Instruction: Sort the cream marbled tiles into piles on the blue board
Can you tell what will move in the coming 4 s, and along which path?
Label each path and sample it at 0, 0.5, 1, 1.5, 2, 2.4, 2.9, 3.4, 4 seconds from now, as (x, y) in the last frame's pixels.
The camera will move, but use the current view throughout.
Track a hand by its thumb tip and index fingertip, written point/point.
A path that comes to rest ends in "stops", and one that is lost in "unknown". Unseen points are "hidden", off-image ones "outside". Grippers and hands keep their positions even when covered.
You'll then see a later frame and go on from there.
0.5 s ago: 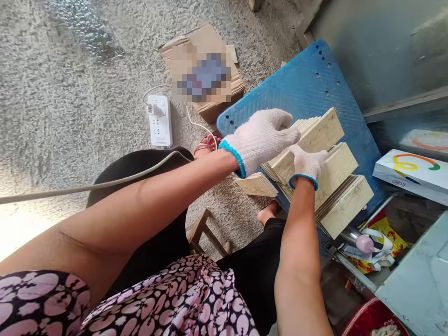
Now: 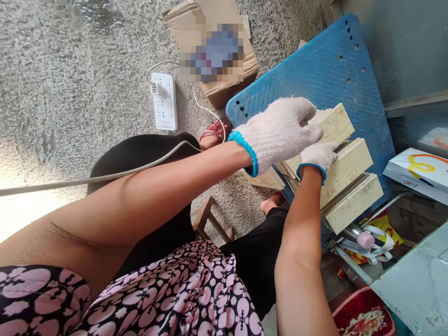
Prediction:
cream marbled tile: (325, 135) (326, 134) (315, 140) stops
bunch of cream marbled tiles: (266, 179) (266, 179) (266, 179) (266, 179) (264, 178) (265, 178) (263, 178) (263, 178) (255, 180)
left hand: (311, 134)/(306, 136) (317, 144)/(314, 140) (274, 175)/(271, 176) unknown

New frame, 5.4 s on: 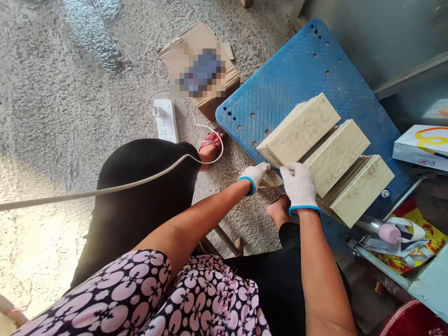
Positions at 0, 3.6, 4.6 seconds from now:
bunch of cream marbled tiles: (270, 178) (259, 197) (263, 181)
left hand: (269, 166)/(270, 170) (244, 195)/(251, 185) (250, 183)/(249, 179)
right hand: (281, 168)/(282, 171) (254, 205)/(262, 194) (261, 193)/(264, 191)

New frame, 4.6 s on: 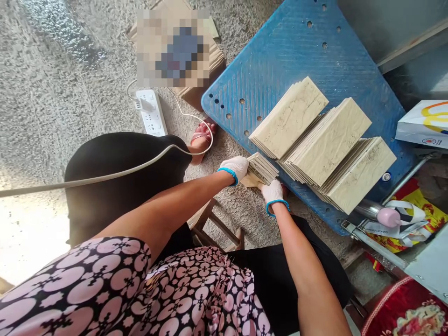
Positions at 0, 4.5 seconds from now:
bunch of cream marbled tiles: (259, 172) (263, 149)
left hand: (245, 175)/(244, 170) (264, 111)/(278, 142)
right hand: (257, 183)/(261, 181) (302, 127)/(278, 127)

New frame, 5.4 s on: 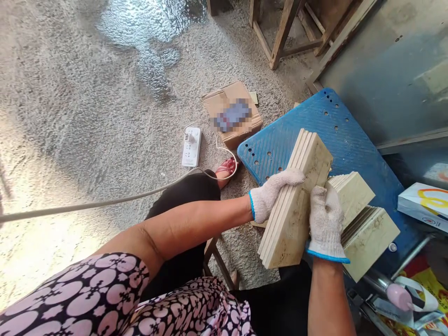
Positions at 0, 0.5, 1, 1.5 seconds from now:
bunch of cream marbled tiles: (293, 198) (289, 191) (284, 187) (274, 180)
right hand: (318, 185)/(312, 179) (284, 193)/(293, 177) (281, 195)/(290, 177) (293, 188)/(292, 177)

